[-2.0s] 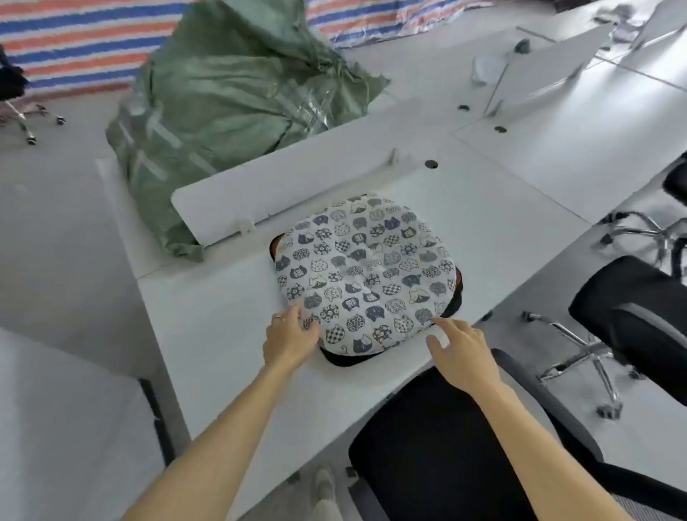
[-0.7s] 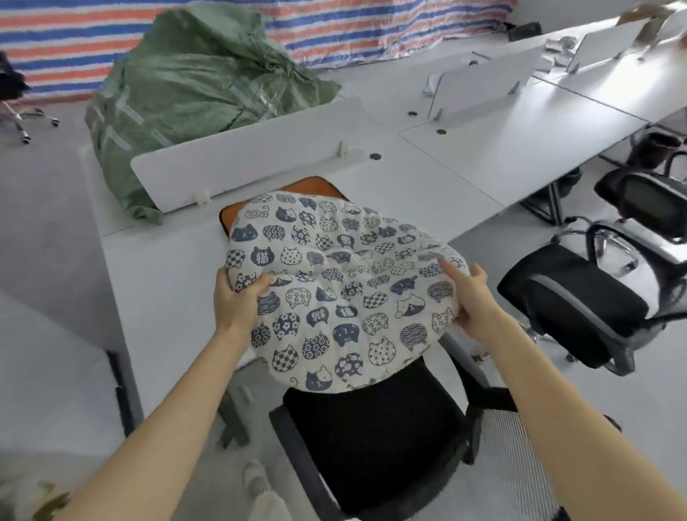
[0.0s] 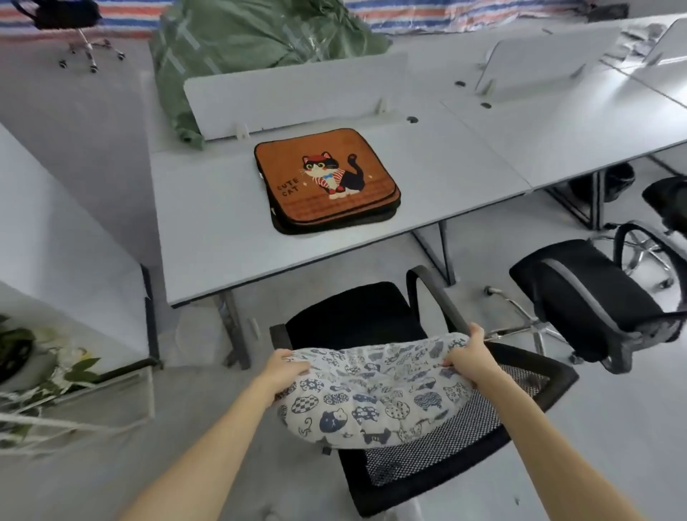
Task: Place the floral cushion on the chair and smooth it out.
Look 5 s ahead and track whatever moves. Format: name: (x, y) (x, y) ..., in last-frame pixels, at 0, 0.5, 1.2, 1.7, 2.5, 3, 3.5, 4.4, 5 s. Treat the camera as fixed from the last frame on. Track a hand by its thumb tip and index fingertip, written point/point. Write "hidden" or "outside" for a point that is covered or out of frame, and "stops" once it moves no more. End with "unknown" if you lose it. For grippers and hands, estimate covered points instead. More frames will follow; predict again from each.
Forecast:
round white cat-pattern cushion: (374, 387) (390, 332) (369, 342) stops
left hand: (310, 366)/(295, 357) (338, 336)/(323, 322) (338, 378)/(309, 362) (349, 347)/(334, 328) (349, 343)/(333, 328) (355, 304)/(347, 288) (359, 306)/(346, 289) (382, 399)/(351, 359) (334, 372)/(314, 402)
right hand: (453, 360)/(470, 327) (440, 302)/(440, 287) (427, 345)/(411, 311) (392, 327)/(393, 306) (391, 325)/(393, 308) (354, 293)/(348, 282) (358, 295)/(358, 279) (387, 393)/(382, 346) (406, 318)/(423, 304)

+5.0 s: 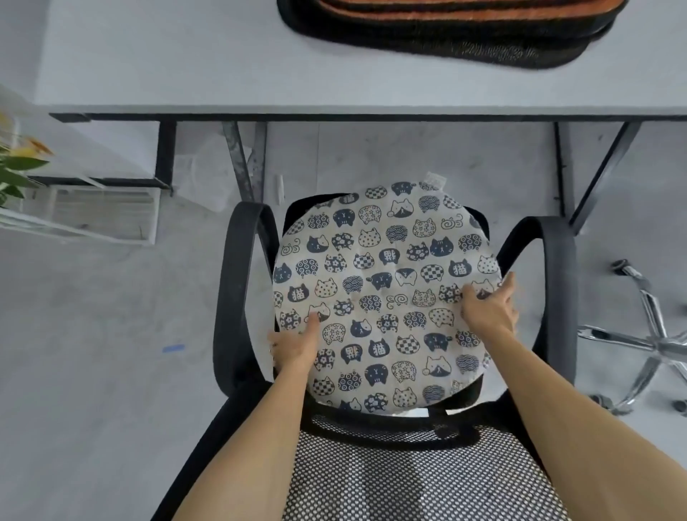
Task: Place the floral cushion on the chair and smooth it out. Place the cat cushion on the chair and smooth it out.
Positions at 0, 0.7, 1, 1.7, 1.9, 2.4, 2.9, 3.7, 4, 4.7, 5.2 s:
round white cat-pattern cushion: (389, 295) (379, 302) (380, 303) (380, 302) (386, 282) stops
orange square cat cushion: (467, 3) (467, 3) (467, 3) (467, 3) (467, 3) (467, 3) (467, 3) (467, 3) (467, 3) outside outside
left hand: (315, 314)/(276, 335) (300, 297)/(277, 303) (299, 300)/(278, 308) (301, 297)/(270, 287) (300, 302)/(268, 286) (439, 402)/(422, 354) unknown
right hand: (467, 287)/(511, 275) (462, 325)/(488, 324) (461, 320)/(480, 320) (466, 322)/(480, 302) (469, 333)/(478, 306) (648, 449)/(605, 382) unknown

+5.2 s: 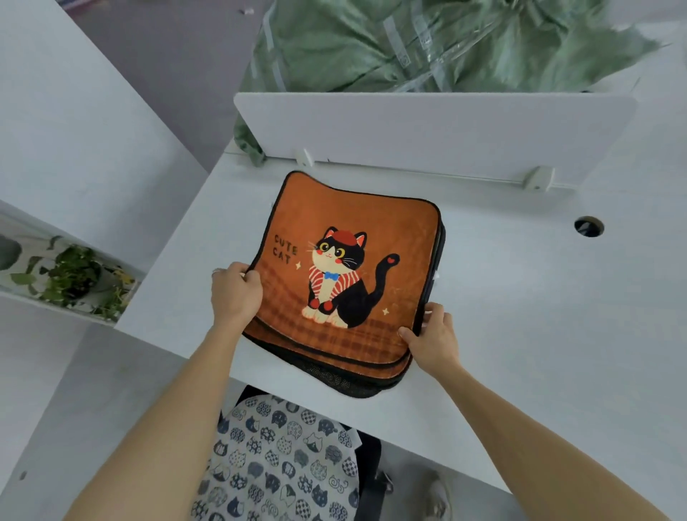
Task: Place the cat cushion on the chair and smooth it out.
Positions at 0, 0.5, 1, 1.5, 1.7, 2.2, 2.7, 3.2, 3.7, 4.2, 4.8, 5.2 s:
orange square cat cushion: (343, 269) (351, 256) (354, 353) (353, 427) (357, 468) outside outside hidden outside outside outside outside
left hand: (246, 272)/(251, 272) (255, 261)/(276, 254) (229, 414)/(229, 357) (232, 504)/(251, 464) (245, 512)/(240, 499) outside outside unknown
right hand: (401, 327)/(423, 309) (404, 348)/(417, 363) (478, 413)/(472, 375) (443, 414)/(453, 441) (452, 469)/(485, 487) outside unknown

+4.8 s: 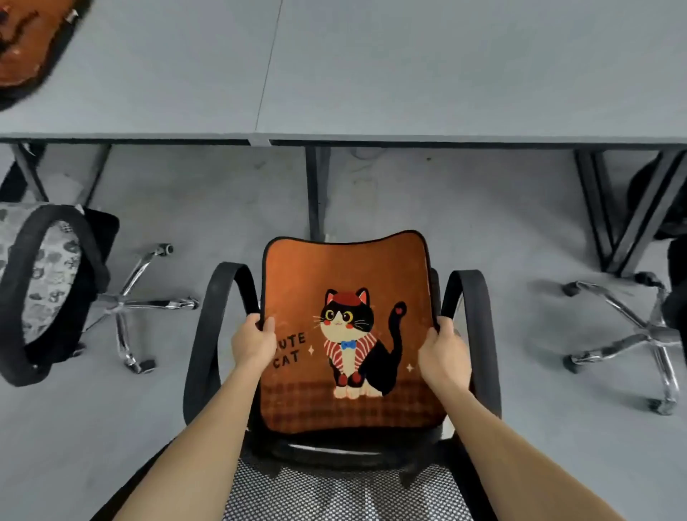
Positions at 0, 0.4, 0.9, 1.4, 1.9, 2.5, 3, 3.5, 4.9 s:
orange square cat cushion: (349, 337) (349, 356) (352, 347) stops
left hand: (270, 315)/(260, 315) (270, 339)/(263, 339) (299, 333)/(292, 307) (319, 339)/(314, 307) (326, 329)/(319, 300) (340, 281)/(330, 250) (336, 297)/(325, 267) (338, 369)/(279, 352) (265, 346)/(262, 347)
right hand: (436, 326)/(438, 315) (433, 359)/(436, 346) (406, 349)/(419, 326) (381, 338)/(399, 311) (382, 339)/(395, 302) (377, 270)/(395, 250) (387, 288)/(422, 266) (344, 385)/(416, 370) (424, 387)/(439, 385)

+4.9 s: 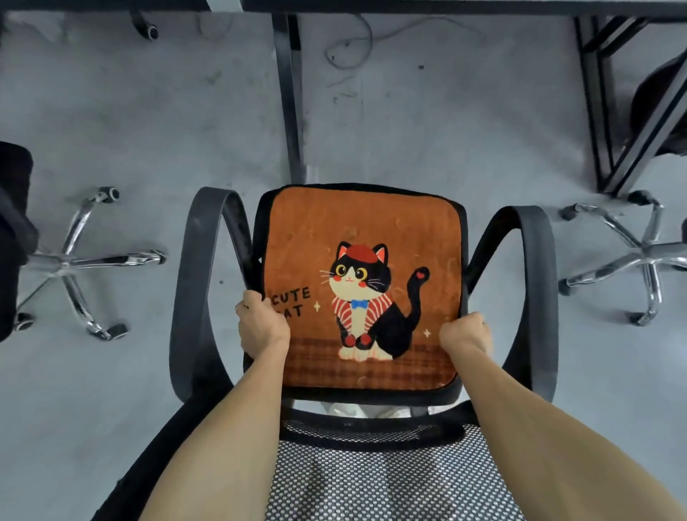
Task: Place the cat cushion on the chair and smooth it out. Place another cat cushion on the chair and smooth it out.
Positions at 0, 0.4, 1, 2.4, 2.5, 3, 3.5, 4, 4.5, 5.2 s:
orange square cat cushion: (361, 290) (361, 289) (362, 291) (361, 244) stops
right hand: (454, 329)/(468, 324) (458, 324)/(462, 322) (452, 323)/(454, 314) unknown

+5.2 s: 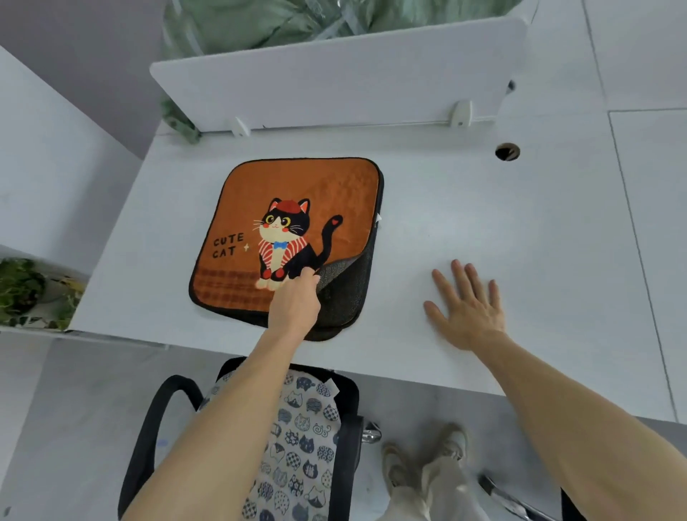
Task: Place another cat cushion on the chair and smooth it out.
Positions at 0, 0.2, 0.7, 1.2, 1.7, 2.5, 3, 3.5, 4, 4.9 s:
orange square cat cushion: (284, 236) (278, 235) (391, 313) (463, 349) (459, 356) outside hidden hidden hidden hidden
left hand: (311, 274)/(308, 277) (312, 271)/(307, 276) (375, 358)/(365, 337) (386, 345)/(356, 322) (378, 324)/(356, 310) outside/(441, 516) unknown
right hand: (429, 304)/(440, 272) (408, 253)/(421, 271) (492, 338)/(487, 317) (577, 368)/(607, 342) (578, 356)/(577, 349) outside unknown

